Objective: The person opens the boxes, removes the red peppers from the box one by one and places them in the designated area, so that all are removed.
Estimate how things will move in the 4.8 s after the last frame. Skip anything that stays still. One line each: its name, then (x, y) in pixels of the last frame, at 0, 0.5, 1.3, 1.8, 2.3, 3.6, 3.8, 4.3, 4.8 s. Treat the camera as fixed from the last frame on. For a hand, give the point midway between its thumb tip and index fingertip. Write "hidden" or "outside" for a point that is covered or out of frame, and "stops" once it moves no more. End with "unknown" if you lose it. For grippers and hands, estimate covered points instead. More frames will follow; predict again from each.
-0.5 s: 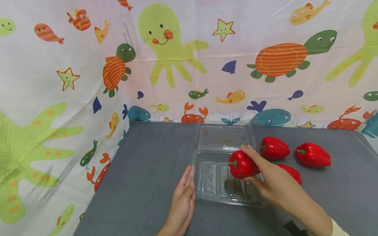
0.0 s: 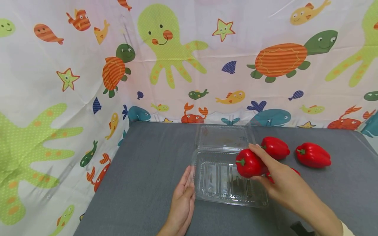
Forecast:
red bell pepper: (250, 163) (259, 161) (276, 159) (289, 160) (297, 160) (314, 167) (316, 168) (320, 171) (322, 174)
right hand: (252, 165) (260, 163) (278, 160) (289, 161) (297, 162) (317, 167) (319, 167) (323, 169) (324, 173)

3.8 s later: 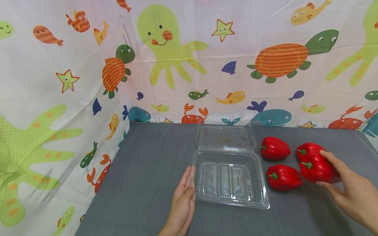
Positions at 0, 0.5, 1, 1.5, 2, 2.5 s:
red bell pepper: (317, 168) (321, 171) (323, 174) (324, 178) (324, 179) (323, 181)
right hand: (320, 168) (324, 169) (325, 173) (326, 178) (325, 180) (324, 181)

